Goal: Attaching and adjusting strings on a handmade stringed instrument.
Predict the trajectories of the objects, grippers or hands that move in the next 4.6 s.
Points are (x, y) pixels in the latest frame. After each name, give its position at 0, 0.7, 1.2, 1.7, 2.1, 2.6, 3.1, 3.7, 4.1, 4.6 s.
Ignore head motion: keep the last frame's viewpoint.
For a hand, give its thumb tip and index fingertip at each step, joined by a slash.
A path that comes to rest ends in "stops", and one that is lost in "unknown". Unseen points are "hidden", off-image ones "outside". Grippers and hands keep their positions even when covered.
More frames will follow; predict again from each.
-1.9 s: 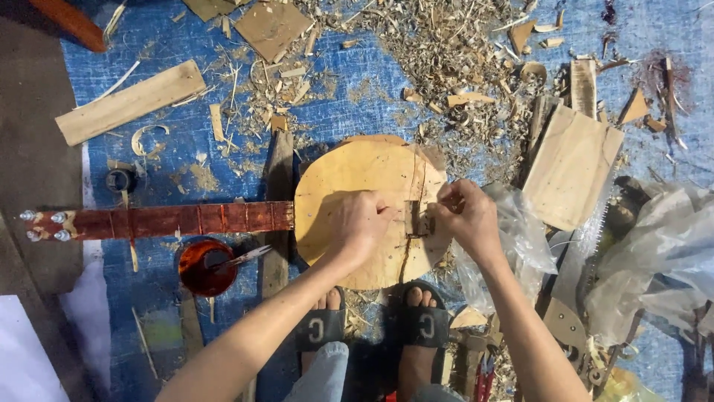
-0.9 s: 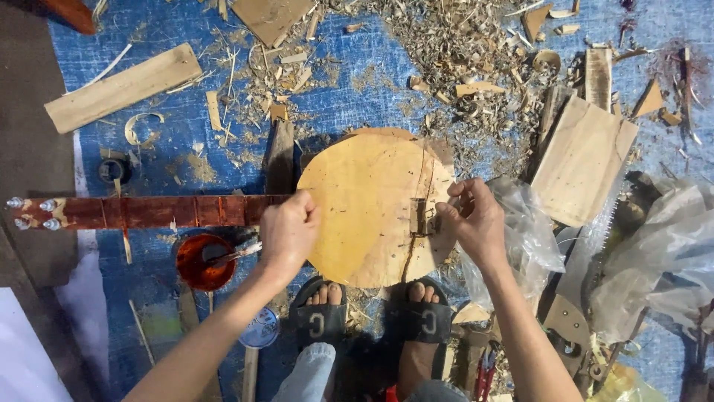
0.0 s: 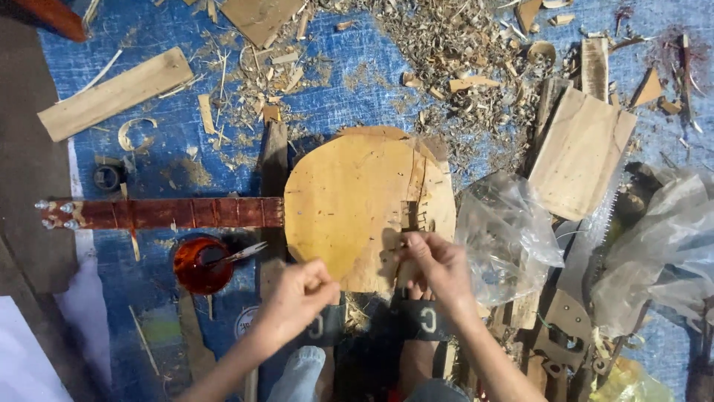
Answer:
thin clear instrument string: (374, 262) (409, 237) (411, 241) (405, 241) (405, 246) (418, 243) (441, 223) (447, 213) (447, 208) (444, 217)
left hand: (333, 285)/(327, 294) (394, 285)/(379, 276) (420, 209)/(411, 205) (396, 214)/(422, 213) (401, 215)/(424, 214) (424, 221)/(416, 220) (420, 219)/(410, 221) (419, 215)/(412, 217) (418, 220)/(419, 212) (417, 220)/(419, 215)
right hand: (412, 241)/(402, 245) (417, 237)/(399, 243) (403, 243)/(393, 256) (398, 246)/(394, 265) (397, 251)/(388, 264) (416, 248)/(405, 263) (453, 214)/(444, 228) (468, 208)/(463, 216) (480, 203)/(477, 212) (490, 205)/(485, 213)

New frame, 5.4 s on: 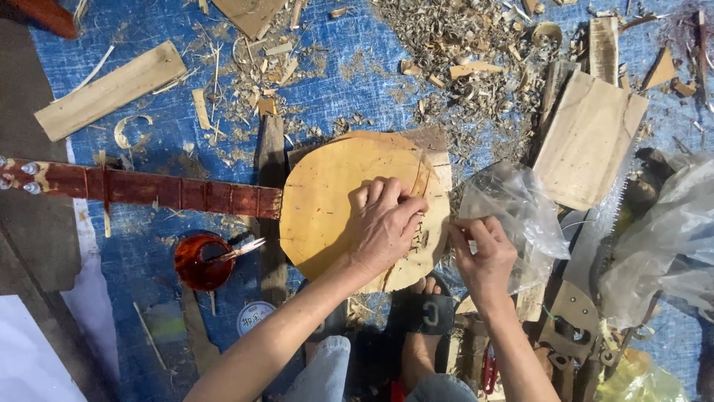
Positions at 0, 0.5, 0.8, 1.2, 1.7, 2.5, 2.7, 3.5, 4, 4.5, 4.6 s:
thin clear instrument string: (444, 222) (436, 238) (431, 236) (423, 234) (430, 224) (440, 211) (443, 210) (429, 240) (430, 237) stops
left hand: (420, 215)/(423, 210) (420, 213)/(419, 213) (421, 214)/(420, 215) (413, 239)/(423, 214) (425, 224)/(430, 217) (421, 215)/(416, 213) (421, 216)/(414, 210) (423, 212)/(417, 208) (417, 242)/(430, 228) (428, 234)/(430, 231) (430, 230)/(429, 229)
right hand: (452, 225)/(456, 223) (439, 241)/(436, 243) (430, 247)/(427, 248) (422, 244)/(419, 246) (432, 233)/(428, 233) (443, 212)/(446, 211) (450, 214)/(453, 216) (427, 245)/(429, 252) stops

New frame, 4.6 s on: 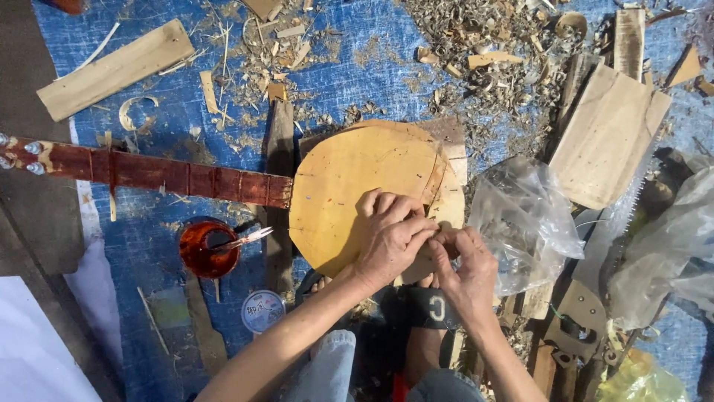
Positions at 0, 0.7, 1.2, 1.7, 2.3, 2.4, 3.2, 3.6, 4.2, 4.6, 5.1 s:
handmade wooden lute with round body and red neck: (324, 195) (324, 195) (320, 197) (323, 201) (321, 207) (324, 209) (334, 208) (329, 206) (334, 203) (336, 197) (340, 194)
thin clear instrument string: (434, 232) (437, 228) (447, 206) (481, 231) (554, 301) (550, 303) (507, 292) (573, 298) (500, 251) (430, 208) (394, 226)
left hand: (434, 228)/(434, 227) (430, 217)/(423, 223) (426, 207)/(412, 216) (427, 210)/(414, 219) (419, 211)/(409, 215) (419, 210)/(411, 214) (422, 208)/(414, 211) (418, 208)/(414, 209) (418, 215)/(409, 217) (415, 223)/(410, 221) (341, 248)/(342, 263)
right hand: (431, 240)/(434, 245) (441, 236)/(445, 240) (451, 202)/(458, 207) (524, 238)/(524, 247) (679, 384)/(670, 378) (666, 391)/(654, 381) (592, 371)/(585, 364) outside (554, 284)/(559, 294) (440, 213)/(443, 206) (443, 213)/(447, 208)

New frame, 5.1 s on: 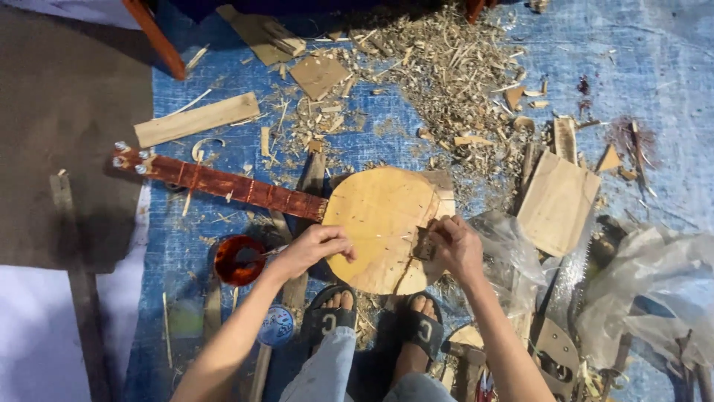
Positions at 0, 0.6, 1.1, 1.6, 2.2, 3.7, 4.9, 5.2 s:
thin clear instrument string: (390, 237) (332, 225) (329, 222) (301, 214) (294, 197) (289, 196) stops
left hand: (351, 241)/(351, 253) (228, 216)/(229, 212) (225, 221)/(226, 220) (160, 205)/(162, 201) (122, 159)/(122, 155) (117, 163)/(112, 165) (118, 164)/(113, 165) (113, 162)/(104, 159)
right hand: (429, 237)/(432, 233) (434, 238)/(435, 232) (435, 237)/(435, 228) (436, 234)/(435, 227) (442, 238)/(444, 228) stops

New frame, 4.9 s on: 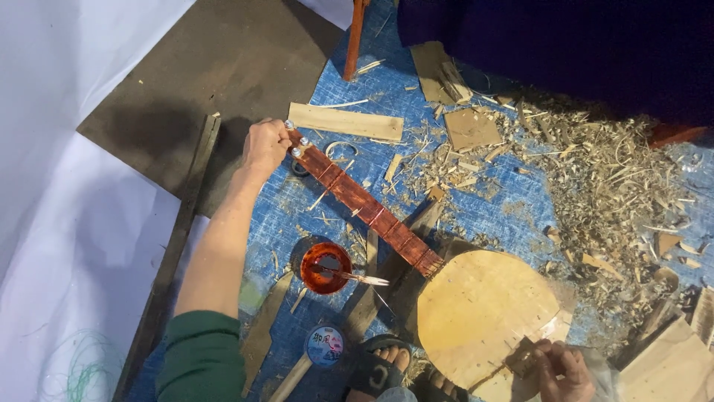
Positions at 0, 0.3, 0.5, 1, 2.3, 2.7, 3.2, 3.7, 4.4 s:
left hand: (283, 145)/(281, 144) (284, 143)/(280, 137) (284, 141)/(280, 133) (276, 141)/(274, 134) (281, 174)/(269, 175) (274, 208)/(270, 201) (263, 216)/(259, 212) (249, 214)/(257, 216) (263, 182)/(271, 178)

